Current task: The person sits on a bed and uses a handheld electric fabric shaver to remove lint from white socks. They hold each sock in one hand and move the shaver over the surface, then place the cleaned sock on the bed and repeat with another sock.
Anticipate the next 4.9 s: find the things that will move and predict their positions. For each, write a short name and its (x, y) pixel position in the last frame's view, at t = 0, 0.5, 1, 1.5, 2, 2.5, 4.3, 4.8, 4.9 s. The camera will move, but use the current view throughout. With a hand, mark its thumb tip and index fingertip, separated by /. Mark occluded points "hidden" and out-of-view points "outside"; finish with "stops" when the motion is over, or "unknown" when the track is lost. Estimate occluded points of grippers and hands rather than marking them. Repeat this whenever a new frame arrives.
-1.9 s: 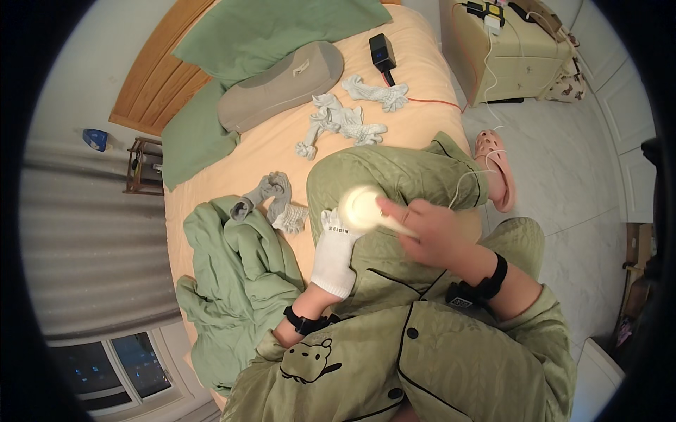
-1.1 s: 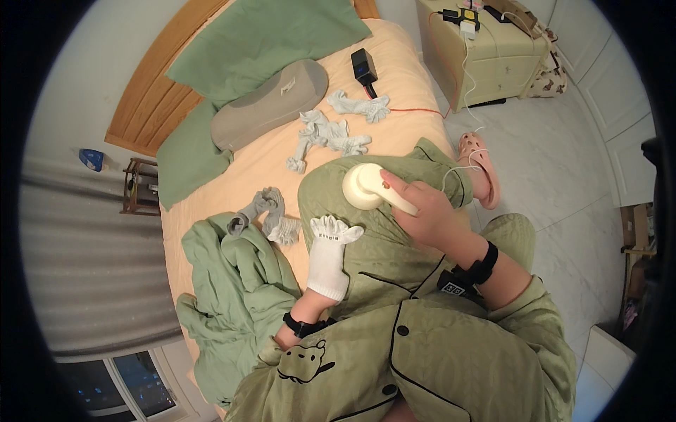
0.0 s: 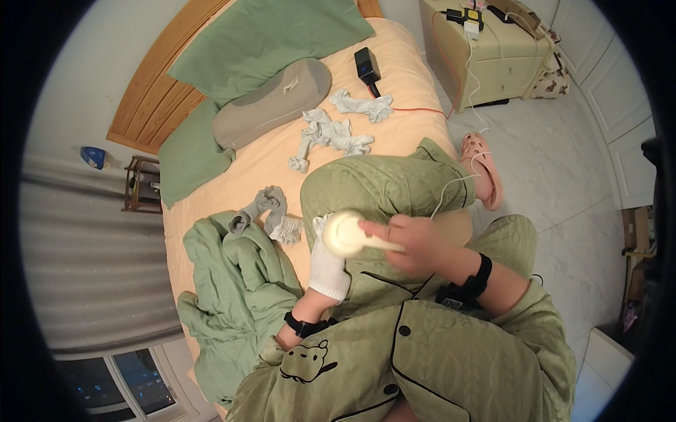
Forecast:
cream electric fabric shaver: (355, 235) (366, 195) (358, 228) (387, 198) (373, 217) (361, 232) (357, 271) (350, 241) (345, 252)
white toe sock: (327, 264) (330, 256) (328, 264) (333, 255) (324, 251) (333, 255) (350, 224) (363, 207) (359, 209)
left hand: (345, 263)/(356, 234) (341, 264)/(360, 233) (346, 266)/(359, 236) (341, 262)/(357, 224) (350, 239)/(339, 199) (360, 234)/(365, 228) (332, 212)/(358, 204) (362, 242)/(369, 225) (353, 241)/(367, 229)
right hand: (391, 249)/(363, 226) (393, 222)/(372, 189) (397, 251)/(371, 222) (419, 225)/(401, 193) (408, 238)/(391, 206) (402, 250)/(370, 232) (394, 272)/(357, 261) (388, 262)/(355, 242) (387, 264)/(353, 243)

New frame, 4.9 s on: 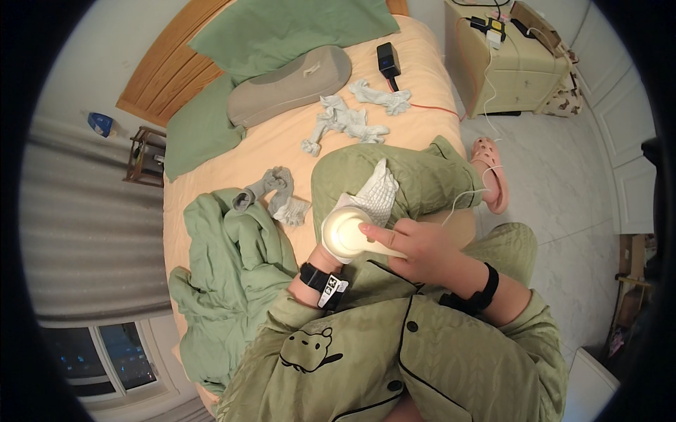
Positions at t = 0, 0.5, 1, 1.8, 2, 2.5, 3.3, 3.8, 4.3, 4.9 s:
cream electric fabric shaver: (354, 234) (344, 231) (372, 218) (377, 219) (375, 203) (349, 223) (351, 206) (365, 229) (377, 222) (365, 247)
white toe sock: (370, 195) (373, 199) (343, 232) (344, 228) (353, 229) (377, 190) (347, 235) (371, 194) (343, 215) (361, 203)
left hand: (361, 227)/(375, 216) (336, 218)/(346, 212) (373, 221)/(384, 205) (355, 206)/(380, 201) (361, 205)/(381, 192) (349, 217)/(360, 207) (348, 214)/(366, 201) (379, 225)/(378, 206) (368, 211)/(376, 205) (356, 210)/(370, 206)
right hand: (393, 251)/(363, 226) (379, 250)/(353, 222) (406, 239)/(379, 209) (411, 238)/(383, 209) (409, 226)/(384, 192) (373, 249)/(366, 208) (373, 232)/(370, 200) (397, 255)/(384, 223) (402, 253)/(390, 219) (395, 263)/(380, 232)

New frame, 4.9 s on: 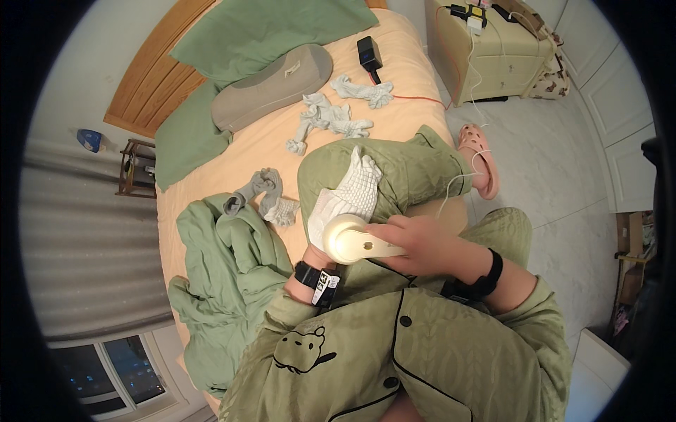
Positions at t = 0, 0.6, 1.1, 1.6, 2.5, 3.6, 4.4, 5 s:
cream electric fabric shaver: (354, 242) (352, 232) (361, 239) (365, 234) (375, 236) (372, 210) (366, 208) (386, 159)
white toe sock: (349, 198) (352, 192) (347, 198) (345, 197) (341, 200) (331, 214) (328, 224) (356, 215)
left hand: (344, 206)/(357, 201) (328, 198)/(352, 200) (369, 224)/(362, 208) (360, 218)/(356, 211) (359, 212)/(353, 209) (359, 216)/(359, 205) (327, 201)/(358, 198) (326, 197)/(363, 194)
right hand: (385, 256)/(368, 226) (385, 252)/(368, 224) (392, 251)/(373, 225) (398, 249)/(378, 219) (410, 253)/(391, 226) (403, 234)/(390, 202) (398, 226)/(389, 193) (402, 183)/(397, 149)

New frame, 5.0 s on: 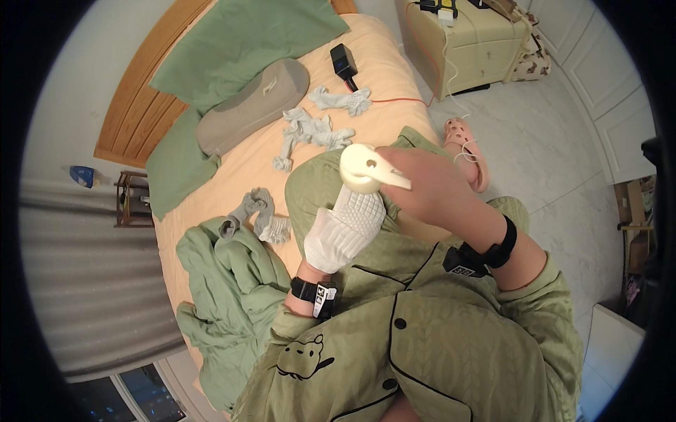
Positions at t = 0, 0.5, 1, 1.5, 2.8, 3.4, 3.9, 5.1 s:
cream electric fabric shaver: (367, 169) (348, 176) (349, 167) (361, 164) (374, 171) (351, 214) (379, 173) (358, 230)
white toe sock: (346, 226) (347, 233) (347, 231) (343, 225) (339, 222) (327, 240) (338, 220) (324, 220)
left hand: (315, 211)/(350, 205) (326, 207)/(362, 197) (328, 207)/(360, 200) (314, 209)/(351, 200) (306, 212)/(341, 206) (305, 212)/(340, 207) (307, 208)/(342, 199) (345, 231)/(341, 214)
right hand: (385, 191)/(376, 157) (376, 183)/(371, 164) (373, 178)/(372, 167) (383, 188)/(376, 152) (390, 202)/(386, 163) (376, 240)/(364, 206) (399, 201)/(398, 161) (385, 247)/(371, 213)

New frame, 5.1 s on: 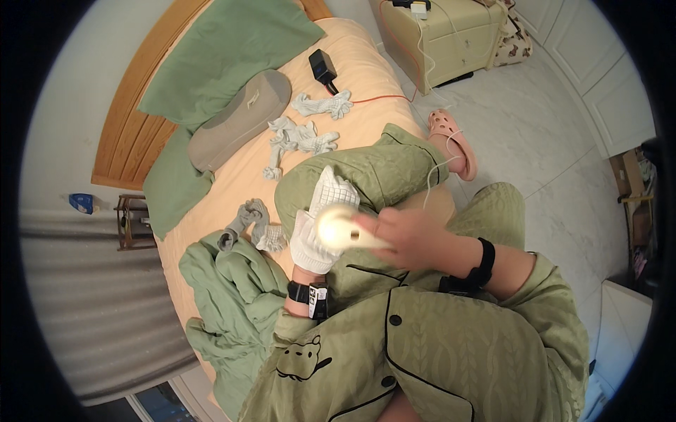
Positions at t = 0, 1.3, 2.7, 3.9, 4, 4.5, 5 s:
cream electric fabric shaver: (345, 230) (366, 190) (355, 219) (366, 178) (356, 199) (361, 187) (354, 202)
left hand: (337, 233)/(332, 216) (300, 212)/(330, 195) (338, 225)/(331, 205) (342, 221)/(340, 205) stops
right hand: (375, 244)/(356, 212) (394, 221)/(379, 182) (383, 245)/(367, 209) (389, 212)/(382, 170) (387, 220)/(375, 181) (388, 214)/(383, 176) (385, 225)/(375, 185)

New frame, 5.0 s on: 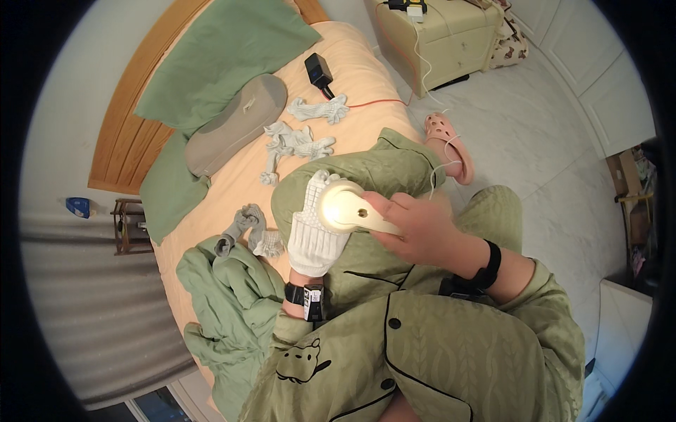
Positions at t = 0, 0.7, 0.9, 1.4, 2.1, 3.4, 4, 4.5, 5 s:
cream electric fabric shaver: (351, 208) (367, 179) (367, 186) (358, 196) (349, 192) (374, 168) (369, 179) (334, 222) (347, 219)
white toe sock: (315, 232) (321, 223) (320, 224) (319, 226) (321, 229) (324, 222) (322, 224) (306, 231) (309, 226)
right hand: (382, 231)/(371, 191) (389, 208)/(386, 166) (396, 217)/(389, 176) (388, 221)/(380, 182) (377, 221)/(371, 179) (393, 197)/(395, 158) (394, 207)/(392, 166) (359, 244)/(346, 209) (372, 237)/(359, 204)

